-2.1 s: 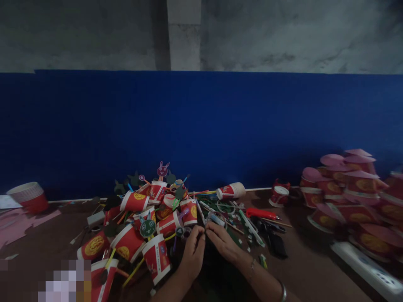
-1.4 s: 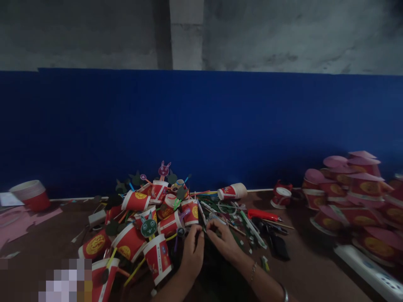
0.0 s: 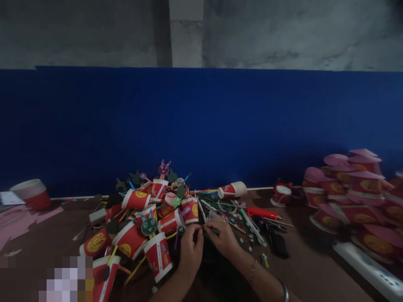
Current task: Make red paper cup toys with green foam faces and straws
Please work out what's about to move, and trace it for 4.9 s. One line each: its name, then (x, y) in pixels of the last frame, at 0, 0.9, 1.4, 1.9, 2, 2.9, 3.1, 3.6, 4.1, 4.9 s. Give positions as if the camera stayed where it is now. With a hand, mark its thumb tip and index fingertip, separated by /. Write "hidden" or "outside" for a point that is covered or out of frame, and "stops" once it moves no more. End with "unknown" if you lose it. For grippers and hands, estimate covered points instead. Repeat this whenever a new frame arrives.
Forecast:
red paper cup toy with green foam face and yellow straws: (159, 256) (159, 256) (159, 256) (159, 256) (159, 256) (157, 256) (163, 243) (198, 217) (196, 219) (196, 233)
small green foam cutout: (202, 226) (204, 226) (203, 228) (205, 232) (207, 231) (150, 250) (147, 247) (175, 210) (177, 206) (192, 212)
left hand: (201, 229)/(204, 232) (202, 230)/(204, 229) (202, 230)/(204, 235) (205, 228)/(205, 237) (207, 229)/(205, 235) (149, 261)/(147, 258) (143, 254)/(142, 251) (175, 215)/(173, 213) (179, 208)/(178, 210) (191, 212)/(189, 211)
right hand: (205, 227)/(203, 231) (210, 223)/(211, 225) (208, 228)/(208, 229) (207, 229)/(208, 230) (208, 227)/(208, 228) (160, 251)/(165, 227) (162, 251)/(170, 227) (196, 212)/(209, 205) (193, 214)/(205, 206) (199, 211)/(198, 212)

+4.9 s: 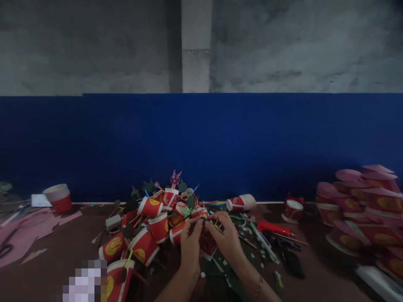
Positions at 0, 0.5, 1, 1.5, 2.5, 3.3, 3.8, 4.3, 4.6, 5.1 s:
red paper cup toy with green foam face and yellow straws: (208, 241) (213, 243) (213, 244) (204, 239) (211, 237) (210, 236) (208, 234) (209, 241) (213, 249) (213, 254)
small green foam cutout: (203, 221) (213, 221) (212, 223) (195, 215) (202, 217) (198, 215) (191, 213) (196, 216) (202, 218) (203, 219)
left hand: (203, 220)/(200, 220) (213, 226)/(210, 222) (216, 226)/(215, 226) (198, 215)/(195, 216) (204, 220)/(204, 218) (201, 217)/(201, 216) (193, 211)/(193, 213) (198, 214)/(197, 214) (204, 220)/(203, 219) (204, 219)/(203, 220)
right hand: (210, 220)/(208, 221) (219, 220)/(215, 222) (219, 222)/(216, 225) (216, 232)/(216, 234) (214, 234)/(212, 238) (212, 238)/(208, 242) (227, 218)/(231, 207) (223, 216)/(222, 221) (217, 219)/(215, 223) (219, 222)/(215, 221)

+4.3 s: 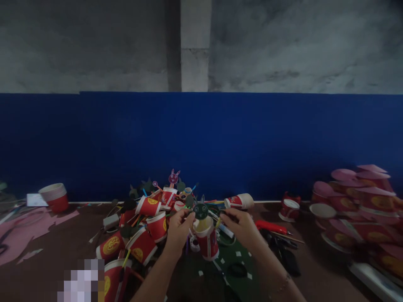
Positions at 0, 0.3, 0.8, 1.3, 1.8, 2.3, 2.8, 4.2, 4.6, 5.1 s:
red paper cup toy with green foam face and yellow straws: (207, 240) (210, 247) (210, 252) (210, 255) (210, 252) (213, 250) (213, 245) (213, 249) (208, 238) (203, 221)
small green foam cutout: (194, 215) (200, 217) (201, 217) (201, 219) (202, 220) (201, 218) (202, 217) (201, 217) (191, 208) (188, 202)
left hand: (196, 212)/(195, 213) (202, 219)/(202, 218) (202, 218)/(201, 219) (203, 219)/(201, 221) (203, 220)/(202, 223) (201, 220)/(204, 220) (202, 218)/(204, 221) (203, 219)/(202, 227) (193, 209)/(194, 211) (180, 202)/(178, 192)
right hand: (221, 214)/(220, 220) (215, 218)/(213, 222) (217, 221)/(213, 220) (217, 224)/(214, 224) (217, 223)/(214, 225) (214, 218)/(213, 220) (215, 217)/(214, 217) (214, 218)/(219, 226) (210, 221)/(209, 202) (204, 230)/(207, 211)

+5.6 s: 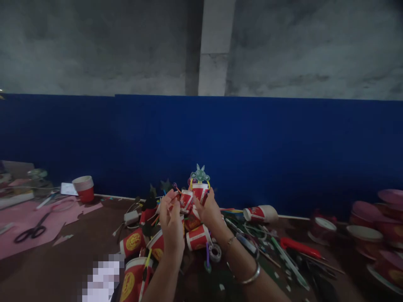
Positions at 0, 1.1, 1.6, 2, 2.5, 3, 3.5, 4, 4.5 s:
plain red paper cup: (255, 214) (253, 213) (248, 200) (243, 215) (232, 247) (228, 260) (234, 265) (237, 265) (229, 262)
black-handled scissors: hidden hidden hidden hidden hidden (259, 279) (278, 276) (264, 272) hidden
left hand: (176, 199)/(173, 192) (268, 301)/(283, 293) outside/(276, 297) (253, 272)/(255, 268) (246, 259)/(236, 245) (233, 264)/(224, 245) (235, 267)/(228, 246) (239, 276)/(237, 259) (224, 257)/(225, 245)
right hand: (196, 198)/(208, 187) (251, 218)/(243, 207) (242, 204)/(243, 195) unknown

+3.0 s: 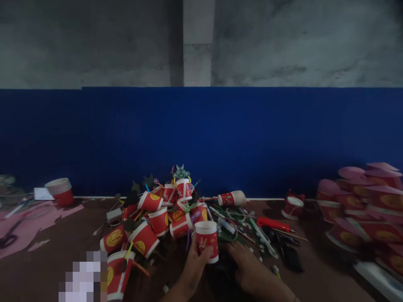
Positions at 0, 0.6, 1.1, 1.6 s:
plain red paper cup: (207, 242) (212, 245) (214, 245) (206, 243)
black-handled scissors: (234, 254) (248, 249) (234, 247) hidden
left hand: (211, 245)/(205, 229) (213, 247)/(209, 230) (217, 254)/(216, 240) (204, 240)/(205, 229)
right hand: (242, 272)/(220, 247) (236, 233)/(232, 217) (228, 247)/(227, 223) unknown

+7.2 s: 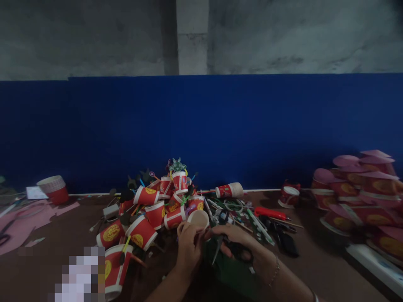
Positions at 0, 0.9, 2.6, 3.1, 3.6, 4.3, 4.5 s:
plain red paper cup: (199, 226) (201, 223) (213, 244) (205, 233) (209, 241) stops
black-handled scissors: (228, 246) (220, 234) (229, 240) (227, 247) (226, 252) (223, 244) (223, 246)
left hand: (203, 230)/(206, 233) (204, 233)/(205, 234) (212, 240)/(213, 241) (203, 232)/(203, 235) (207, 239)/(207, 239) stops
right hand: (219, 231)/(217, 241) (217, 235)/(215, 239) (221, 234)/(215, 237) (227, 243)/(219, 234) (231, 239)/(226, 244) (229, 253)/(215, 244) (231, 252)/(215, 242)

